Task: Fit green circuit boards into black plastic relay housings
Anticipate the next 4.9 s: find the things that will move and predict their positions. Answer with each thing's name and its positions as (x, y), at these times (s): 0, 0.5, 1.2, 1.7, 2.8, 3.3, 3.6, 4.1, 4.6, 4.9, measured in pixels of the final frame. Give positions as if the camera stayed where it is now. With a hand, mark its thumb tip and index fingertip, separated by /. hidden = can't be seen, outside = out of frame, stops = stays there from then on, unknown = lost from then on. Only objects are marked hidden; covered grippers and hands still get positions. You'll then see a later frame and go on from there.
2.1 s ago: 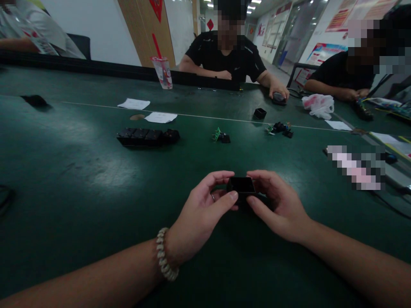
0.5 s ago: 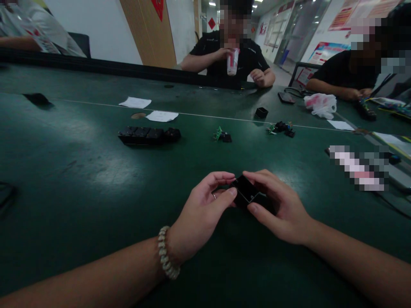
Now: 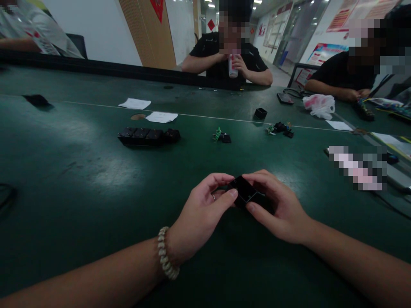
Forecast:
left hand: (239, 190)/(238, 182) (240, 191)/(237, 183) (241, 192)/(237, 183) (240, 191)/(236, 179) (242, 196)/(236, 178) (238, 190)/(236, 179) (244, 198)/(238, 179) (242, 197)/(241, 181) (236, 187)/(238, 176) (238, 189)/(238, 177)
right hand: (248, 205)/(241, 180) (248, 204)/(240, 175) (247, 206)/(240, 178) (247, 207)/(243, 178) (246, 211)/(247, 173) (246, 206)/(251, 178) (245, 209)/(244, 179) (244, 212)/(244, 173) stops

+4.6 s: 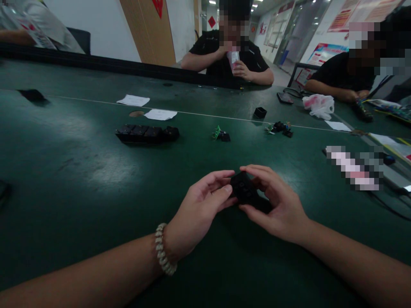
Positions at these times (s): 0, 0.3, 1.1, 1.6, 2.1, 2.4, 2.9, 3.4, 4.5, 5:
black open rectangular relay housing: (243, 187) (242, 186) (244, 187) (242, 189) (243, 185) (242, 188) (241, 188) (240, 190) (240, 190) (234, 191)
green circuit board with blue components: (270, 129) (270, 129) (270, 129) (270, 129) (270, 129) (270, 129) (270, 129) (270, 129) (259, 169) (247, 190)
left hand: (234, 185)/(236, 175) (236, 187)/(237, 175) (243, 193)/(238, 174) (241, 205)/(237, 174) (242, 202)/(236, 175) (236, 186)/(235, 176) (238, 196)/(234, 176) (238, 205)/(236, 181) stops
right hand: (244, 206)/(244, 172) (244, 206)/(244, 172) (249, 203)/(240, 180) (247, 199)/(245, 183) (246, 197)/(248, 175) (251, 192)/(249, 179) (260, 159)/(260, 155) unknown

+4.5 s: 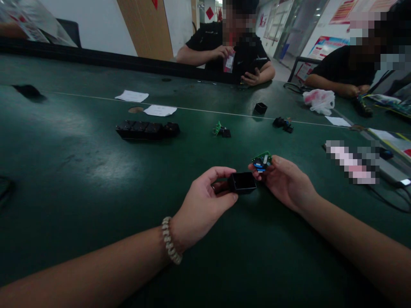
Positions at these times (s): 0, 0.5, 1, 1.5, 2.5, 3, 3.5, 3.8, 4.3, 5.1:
green circuit board with blue components: (261, 163) (250, 183) (249, 183) (263, 161) (264, 121) stops
small black plastic relay base: (278, 122) (278, 122) (278, 122) (278, 122) (278, 125) (271, 136) (271, 178) (265, 181) (270, 130) (267, 126)
right hand: (269, 159)/(260, 166) (249, 197)/(248, 173) (250, 199)/(252, 169) (266, 153)/(262, 161) (274, 128)/(276, 124) (273, 135)/(273, 134) (276, 178)/(267, 172) (269, 184)/(265, 169) (266, 135)/(276, 126) (281, 127)/(280, 124)

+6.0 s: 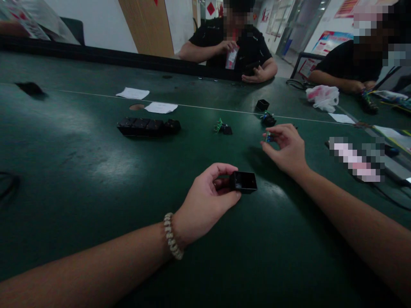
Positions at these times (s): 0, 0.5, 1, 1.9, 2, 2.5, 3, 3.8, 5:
green circuit board with metal tabs: (270, 138) (259, 180) (260, 177) (264, 179) (265, 179) (264, 169) (274, 145) (275, 109) (275, 109)
black plastic cover with prongs: (294, 127) (294, 127) (294, 127) (294, 127) (294, 127) (294, 127) (294, 127) (294, 128) (268, 185)
right hand: (263, 142)/(265, 132) (251, 193)/(254, 177) (254, 192)/(251, 175) (261, 183)/(258, 182) (264, 182)/(260, 180) (262, 167)/(261, 171) (271, 142)/(278, 147) (291, 130)/(291, 122) (264, 191)/(262, 183)

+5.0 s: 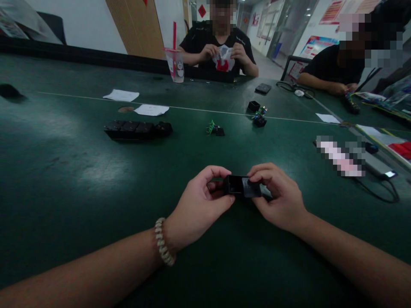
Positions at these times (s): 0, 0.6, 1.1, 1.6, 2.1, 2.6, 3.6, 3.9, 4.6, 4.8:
black plastic cover with prongs: (251, 187) (249, 182) (243, 183) (242, 185) (242, 186) (254, 160) (252, 163) (262, 144) (267, 112) (267, 112)
right hand: (255, 191)/(251, 184) (250, 197)/(256, 176) (244, 201)/(247, 173) (244, 198)/(243, 181) (244, 199)/(240, 186) (263, 156)/(252, 162) (251, 176)/(257, 176) (260, 152)/(264, 147) (263, 134)/(261, 126) (241, 139)/(238, 134)

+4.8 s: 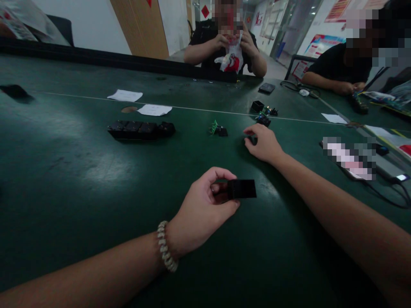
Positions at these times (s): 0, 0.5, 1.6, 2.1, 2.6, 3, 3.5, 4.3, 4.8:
flat black square plastic plate: (223, 133) (227, 130) (266, 192) (259, 185) (256, 166) (242, 143) (242, 141) (243, 138) (243, 138)
green circuit board with blue components: (215, 128) (215, 128) (215, 128) (215, 128) (215, 128) (215, 128) (213, 133) (262, 167) (261, 166)
right hand: (246, 140)/(243, 134) (222, 135)/(220, 122) (260, 195)/(256, 188) (256, 198)/(250, 183) (255, 166)/(256, 161) (244, 139)/(243, 140) (214, 139)/(209, 132) (266, 166)/(257, 162) (265, 170)/(256, 160)

